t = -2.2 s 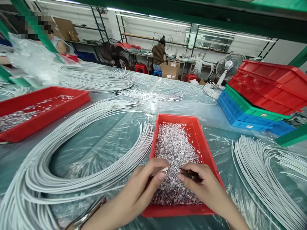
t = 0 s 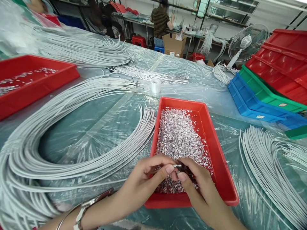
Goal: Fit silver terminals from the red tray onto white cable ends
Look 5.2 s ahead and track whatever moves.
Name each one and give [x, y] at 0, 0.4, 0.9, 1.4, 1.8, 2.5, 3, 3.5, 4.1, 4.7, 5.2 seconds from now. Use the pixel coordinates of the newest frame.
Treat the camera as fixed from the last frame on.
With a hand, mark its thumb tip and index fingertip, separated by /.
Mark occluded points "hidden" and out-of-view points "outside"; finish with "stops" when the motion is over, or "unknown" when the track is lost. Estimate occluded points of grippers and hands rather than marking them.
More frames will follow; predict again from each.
small dark metal snips: [186, 171] [186, 173] [188, 178] [202, 175] [197, 178] [201, 175] [203, 180] [201, 179] [205, 175] [202, 179] [201, 179]
white cable: [91, 186] [94, 181] [96, 181] [96, 184] [98, 182] [105, 178] [113, 175] [116, 175] [107, 180] [104, 183] [102, 183]
left hand: [174, 166]/[178, 176] [172, 172]/[177, 181] [168, 171]/[173, 179] [176, 168]/[176, 178] [176, 171]/[174, 183] [177, 179]/[183, 179] [177, 184]/[184, 188] [176, 188]/[185, 189] [174, 167]/[175, 181] [174, 170]/[176, 182] [175, 169]/[176, 180]
right hand: [180, 174]/[173, 169] [179, 178]/[171, 172] [177, 176]/[171, 170] [184, 174]/[183, 165] [187, 177]/[182, 175] [186, 178]/[192, 188] [186, 184]/[192, 192] [183, 187]/[190, 191] [183, 177]/[184, 173] [183, 173]/[182, 177] [182, 173]/[181, 179]

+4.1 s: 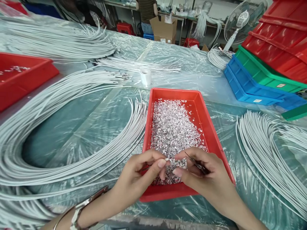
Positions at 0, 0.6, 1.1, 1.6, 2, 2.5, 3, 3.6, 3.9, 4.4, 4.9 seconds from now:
small dark metal snips: [198, 165] [194, 169] [194, 169] [195, 170] [206, 165] [222, 141] [211, 142] [206, 147] [194, 160] [184, 162] [180, 163]
white cable: [86, 182] [83, 185] [81, 186] [82, 186] [79, 187] [74, 223] hidden hidden hidden hidden hidden
white cable: hidden hidden hidden hidden hidden hidden hidden [17, 219] [33, 224] [61, 204] [65, 202]
left hand: [165, 160]/[167, 174] [166, 162]/[168, 175] [167, 162]/[169, 172] [166, 164]/[170, 168] [162, 162]/[167, 165] outside outside [129, 142]/[132, 143] [158, 160]/[160, 169] [162, 160]/[166, 172] [158, 163]/[158, 179]
right hand: [174, 170]/[175, 166] [175, 166]/[173, 170] [174, 166]/[172, 172] [173, 167]/[173, 174] [185, 160]/[182, 165] [203, 133]/[214, 150] [194, 138]/[204, 152] [189, 141]/[200, 155] [177, 156]/[191, 171] [177, 163]/[171, 159] [171, 165]/[168, 160]

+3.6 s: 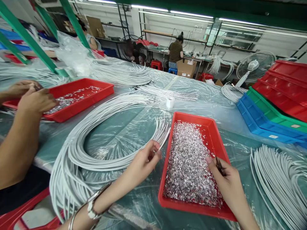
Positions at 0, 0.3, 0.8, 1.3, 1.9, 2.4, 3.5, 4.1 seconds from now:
small dark metal snips: [220, 167] [209, 175] [202, 175] [198, 176] [197, 177] [198, 181] [205, 188] [206, 185]
white cable: [98, 183] [116, 185] [126, 179] [130, 178] [132, 177] [134, 176] stops
left hand: [160, 150]/[161, 152] [184, 167]/[183, 176] [185, 170]/[186, 181] [182, 170]/[180, 185] [184, 175]/[182, 188] [184, 179]/[185, 187] [182, 183]/[186, 194] [185, 185]/[190, 188]
right hand: [206, 159]/[215, 174] [196, 169]/[207, 185] [196, 174]/[191, 171] [191, 175]/[189, 171] [189, 179]/[188, 176] [190, 183]/[188, 183] [192, 186]/[189, 184] [194, 186]/[198, 197]

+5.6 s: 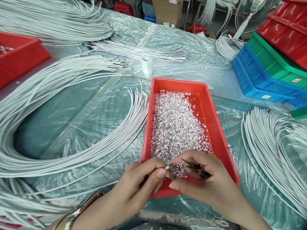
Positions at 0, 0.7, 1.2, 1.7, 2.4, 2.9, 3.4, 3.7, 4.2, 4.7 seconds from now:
small dark metal snips: [197, 169] [196, 168] [196, 168] [197, 168] [216, 144] [211, 147] [213, 149] [207, 155] [196, 166] [181, 168]
white cable: [82, 192] [81, 193] [80, 193] [78, 193] [71, 215] hidden hidden hidden hidden hidden
white cable: hidden hidden hidden hidden hidden hidden hidden [3, 229] [37, 209] [48, 201]
left hand: [162, 172]/[162, 184] [164, 168]/[164, 182] [166, 170]/[169, 178] [166, 169]/[169, 177] [164, 204]/[169, 211] unknown
right hand: [171, 182]/[173, 172] [175, 170]/[177, 178] [175, 168]/[178, 180] [175, 171]/[180, 181] [196, 142]/[200, 151] [193, 143]/[199, 155] [196, 143]/[201, 156] [189, 148]/[193, 160] [176, 167]/[178, 173] [172, 171]/[165, 167]

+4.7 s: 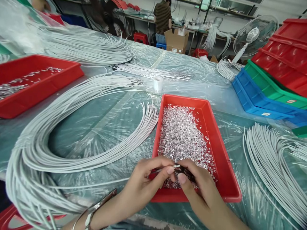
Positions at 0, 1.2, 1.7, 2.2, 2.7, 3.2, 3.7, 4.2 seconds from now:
small dark metal snips: [186, 172] [183, 171] [182, 171] [185, 177] [203, 180] [199, 178] [203, 178] [197, 177]
white cable: [91, 185] [96, 183] [96, 184] [97, 184] [99, 183] [102, 180] [105, 174] [107, 172]
left hand: [173, 167]/[175, 178] [168, 173]/[172, 171] [167, 176]/[174, 172] [162, 178]/[166, 174] [168, 173]/[174, 168] [168, 180]/[177, 172] [170, 186]/[179, 180] unknown
right hand: [178, 174]/[173, 171] [176, 173]/[169, 168] [175, 174]/[168, 167] [172, 176]/[165, 172] [184, 180]/[180, 170] [185, 177]/[182, 179] [182, 181]/[187, 191] [176, 189]/[187, 194]

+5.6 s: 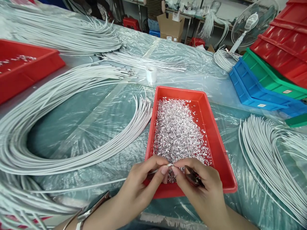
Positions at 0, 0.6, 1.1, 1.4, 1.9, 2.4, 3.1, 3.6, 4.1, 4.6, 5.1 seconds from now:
small dark metal snips: [193, 176] [192, 175] [192, 176] [194, 176] [195, 181] [196, 183] [211, 159] [209, 156] [208, 153] [212, 154] [214, 160]
left hand: [166, 168]/[170, 174] [167, 167]/[170, 175] [166, 168]/[170, 168] [166, 169]/[172, 169] [162, 171]/[167, 167] [164, 170]/[168, 168] [161, 165]/[168, 163] unknown
right hand: [175, 168]/[173, 174] [176, 169]/[174, 176] [176, 169]/[174, 175] [177, 171]/[176, 177] [178, 173]/[176, 180] [178, 176]/[176, 182] [195, 151]/[190, 153] [192, 149]/[196, 157] [193, 149]/[195, 148] [198, 149]/[197, 145] [198, 149]/[196, 147]

